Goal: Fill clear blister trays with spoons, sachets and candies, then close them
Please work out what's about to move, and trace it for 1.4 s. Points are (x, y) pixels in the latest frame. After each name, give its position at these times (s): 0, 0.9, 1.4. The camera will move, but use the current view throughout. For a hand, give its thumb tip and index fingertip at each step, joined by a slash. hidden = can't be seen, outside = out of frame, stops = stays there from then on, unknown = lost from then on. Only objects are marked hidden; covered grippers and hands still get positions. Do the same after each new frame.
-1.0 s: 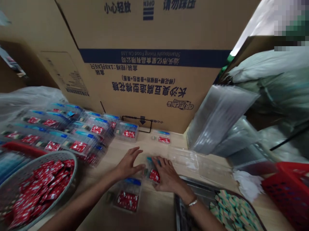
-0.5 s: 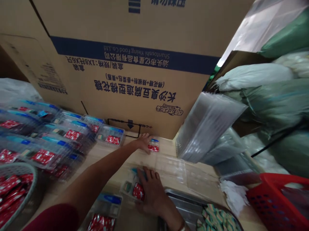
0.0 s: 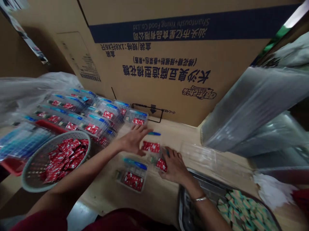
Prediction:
left hand: (144, 156)/(153, 132) (148, 172)/(146, 150) unknown
right hand: (162, 173)/(160, 148) (159, 170)/(166, 146) (173, 171)/(179, 156)

